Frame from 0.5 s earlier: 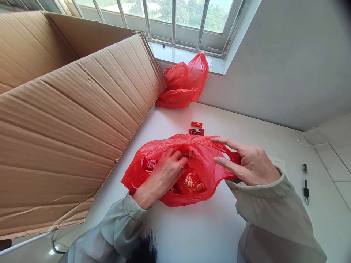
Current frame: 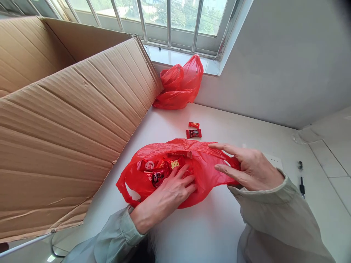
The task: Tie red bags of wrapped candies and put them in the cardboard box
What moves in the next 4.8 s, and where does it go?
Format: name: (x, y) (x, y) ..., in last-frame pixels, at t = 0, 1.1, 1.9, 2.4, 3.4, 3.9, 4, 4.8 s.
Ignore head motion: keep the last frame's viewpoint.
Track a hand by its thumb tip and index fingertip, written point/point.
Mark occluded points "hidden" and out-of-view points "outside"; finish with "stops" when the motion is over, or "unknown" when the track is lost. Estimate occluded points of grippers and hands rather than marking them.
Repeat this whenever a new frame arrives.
red plastic bag of wrapped candies: (175, 172) (177, 179) (174, 183) (177, 181) (171, 181) stops
left hand: (188, 189)/(198, 191) (166, 213)/(171, 197) (128, 206)/(131, 194) (139, 194)/(142, 179) (133, 207)/(126, 177) (132, 207)/(121, 178) (132, 207)/(120, 178) (132, 206)/(115, 177)
right hand: (218, 162)/(209, 147) (222, 167)/(210, 156) (227, 171)/(215, 156) (188, 200)/(181, 171) (164, 207)/(163, 179) (176, 191)/(174, 172) (172, 192)/(169, 172) (171, 199)/(160, 184)

